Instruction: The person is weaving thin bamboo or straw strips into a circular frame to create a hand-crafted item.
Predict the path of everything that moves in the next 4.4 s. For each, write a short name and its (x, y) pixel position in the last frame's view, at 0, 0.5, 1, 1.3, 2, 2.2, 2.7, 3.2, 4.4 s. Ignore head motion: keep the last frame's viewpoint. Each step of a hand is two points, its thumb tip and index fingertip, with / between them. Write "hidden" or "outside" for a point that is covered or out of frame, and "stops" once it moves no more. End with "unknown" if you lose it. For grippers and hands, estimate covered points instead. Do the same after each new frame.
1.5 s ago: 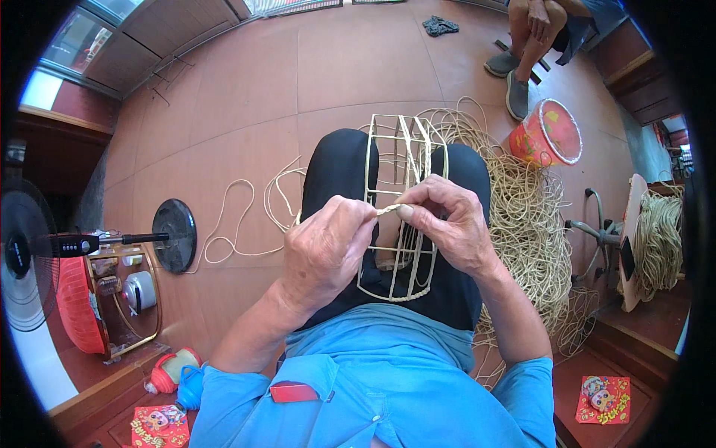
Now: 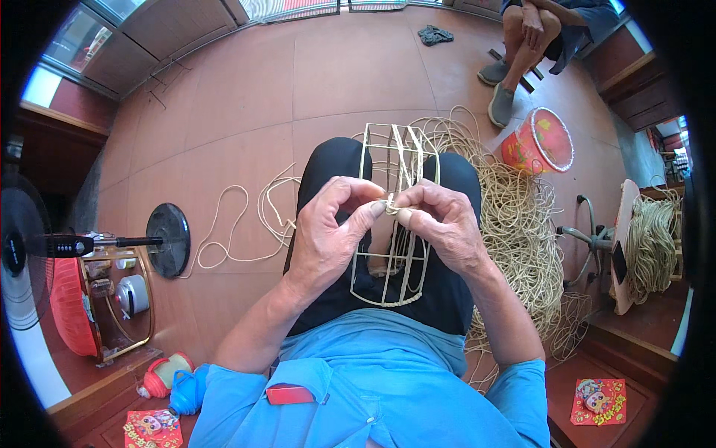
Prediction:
straw-colored weaving cord: (390, 206) (394, 206) (389, 209) (388, 210) (391, 210) (380, 213) (376, 216) (371, 229) (353, 220)
left hand: (379, 202)/(378, 202) (379, 210)/(381, 203) (374, 217)/(377, 209) (376, 216)/(373, 211) (383, 214)/(380, 214) (379, 214)/(375, 212) (364, 228)/(365, 219) (353, 221)/(365, 223) (349, 216)/(358, 235)
right hand: (399, 214)/(395, 209) (400, 210)/(394, 208) (394, 214)/(393, 207) (382, 228)/(386, 205) (380, 229)/(386, 209) (375, 223)/(380, 209) (370, 226)/(382, 216) (368, 230)/(381, 221) (368, 216)/(366, 213)

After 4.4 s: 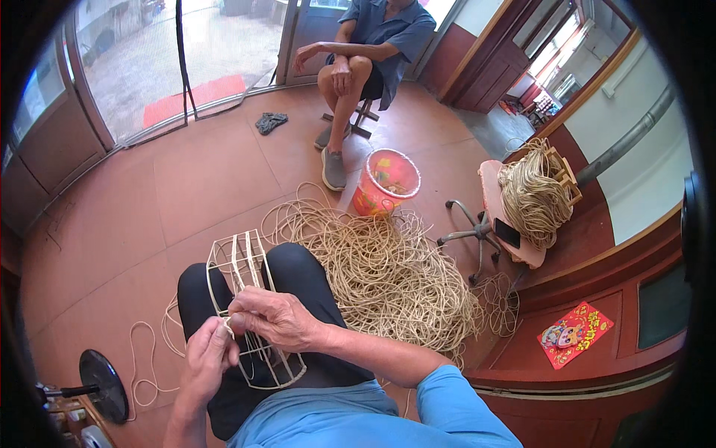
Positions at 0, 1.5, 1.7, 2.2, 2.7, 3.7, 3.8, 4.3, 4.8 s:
straw-colored weaving cord: (227, 324) (240, 321) (238, 323) (242, 318) (232, 320) (239, 333) (239, 334) (231, 335) (240, 328)
left hand: (222, 322)/(238, 334) (229, 320)/(225, 319) (224, 320)/(225, 323) (240, 329)/(229, 318) (229, 325)/(225, 320) (231, 343)/(235, 338) (231, 344)/(235, 338) (229, 341)/(227, 340) (231, 341)/(234, 333)
right hand: (236, 317)/(235, 314) (248, 321)/(249, 316) (247, 322)/(247, 317) (248, 310)/(250, 310) (239, 322)/(236, 315) (243, 334)/(242, 329) (243, 335)/(240, 329) (241, 337)/(237, 331) (245, 333)/(246, 326)

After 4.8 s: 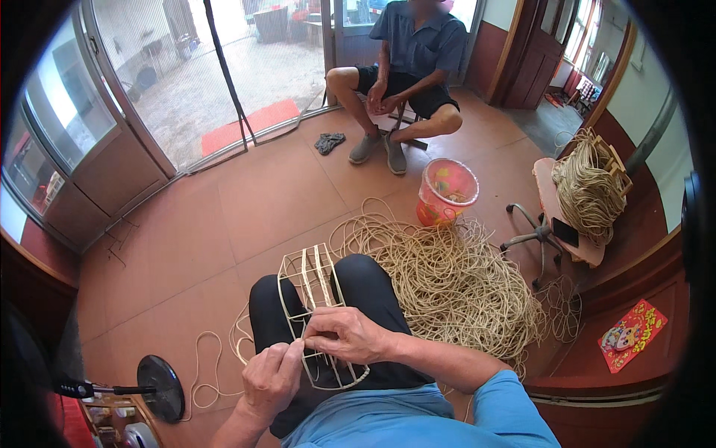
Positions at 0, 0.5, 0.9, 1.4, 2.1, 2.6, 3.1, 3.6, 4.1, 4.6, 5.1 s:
straw-colored weaving cord: (304, 340) (299, 358) (310, 343) (313, 342) (314, 340) (314, 334) (314, 336) (313, 337) (312, 340) (306, 343) (304, 345)
left hand: (294, 353)/(298, 344) (297, 362)/(292, 361) (302, 349)/(297, 341) (308, 353)/(306, 349) (306, 347)/(307, 344) (306, 344)/(300, 338) (302, 334)/(300, 341) (300, 326)/(299, 351) (300, 325)/(299, 355) (295, 342)/(299, 342) (294, 349)/(292, 346)
right hand: (308, 344)/(310, 339) (309, 357)/(304, 352) (316, 341)/(316, 339) (318, 342)/(319, 341) (322, 344)/(319, 337) (324, 335)/(321, 333) (325, 337)/(322, 335) (324, 341)/(321, 338) (321, 344)/(319, 340) (320, 344)/(318, 339) (313, 346)/(312, 341)

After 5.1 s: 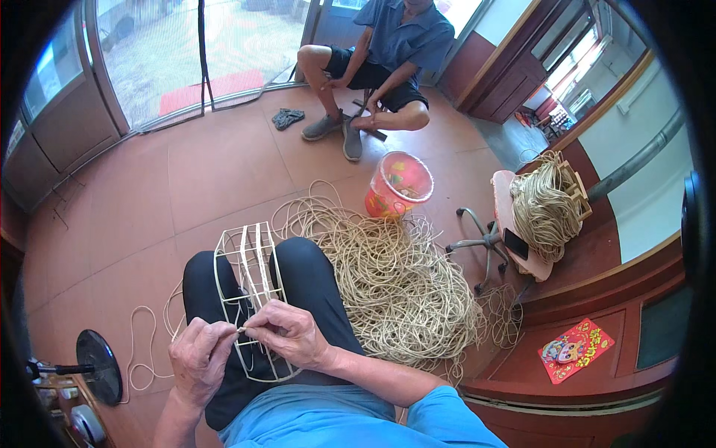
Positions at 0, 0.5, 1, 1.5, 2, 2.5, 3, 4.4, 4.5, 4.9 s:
straw-colored weaving cord: (241, 329) (254, 318) (255, 323) (261, 320) (260, 317) (259, 319) (257, 316) (257, 326) stops
left hand: (230, 333)/(227, 329) (244, 319)/(246, 318) (244, 318)/(249, 320) (254, 327)/(259, 322) (246, 319)/(255, 324) (250, 327)/(249, 322) (246, 322)/(243, 316) (246, 320)/(252, 326) (245, 323)/(251, 327) (252, 333)/(250, 328)
right hand: (250, 331)/(249, 326) (262, 325)/(260, 320) (263, 329)/(260, 324) (269, 319)/(265, 316) (269, 317)/(266, 316) (267, 318)/(264, 317) (265, 320)/(262, 316) (264, 330)/(268, 326) stops

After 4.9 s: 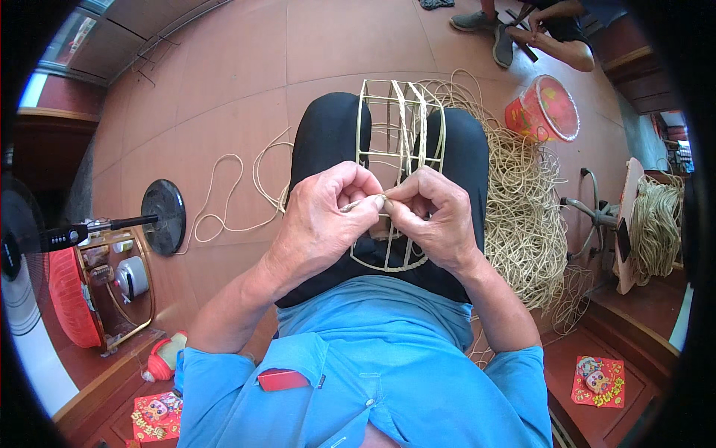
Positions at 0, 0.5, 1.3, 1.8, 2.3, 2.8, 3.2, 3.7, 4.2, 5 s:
right hand: (390, 204)/(393, 201) (392, 203)/(393, 199) (389, 194)/(394, 191) (383, 202)/(391, 200) (384, 203)/(392, 201) (380, 199)/(387, 196) (381, 206)/(379, 188) (391, 196)/(385, 196) (387, 206)/(387, 198) (389, 205)/(392, 199)

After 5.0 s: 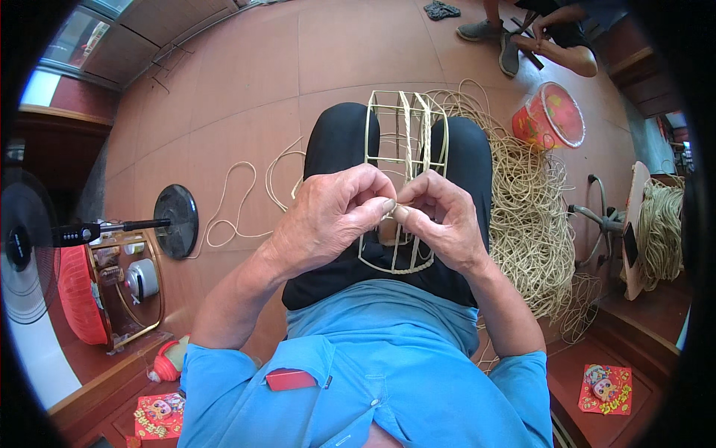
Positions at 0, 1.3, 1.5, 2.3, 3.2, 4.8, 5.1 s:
cream wire basket frame: (404, 180) (404, 180) (404, 180) (404, 180) (404, 180) (406, 139) (403, 142)
straw-colored weaving cord: (393, 208) (391, 195) (393, 195) (384, 206) (391, 242) (405, 184) (402, 187)
left hand: (385, 203)/(383, 200) (375, 198)/(379, 189) (377, 198)/(380, 193) (373, 217)/(362, 217) (388, 252)/(387, 253) (384, 211)/(394, 192) (382, 217)/(393, 195)
right hand: (396, 210)/(399, 204) (392, 203)/(393, 195) (394, 204)/(390, 196) (397, 204)/(394, 204) (419, 218)/(413, 210) (407, 106)/(407, 95) (400, 105)/(401, 92)

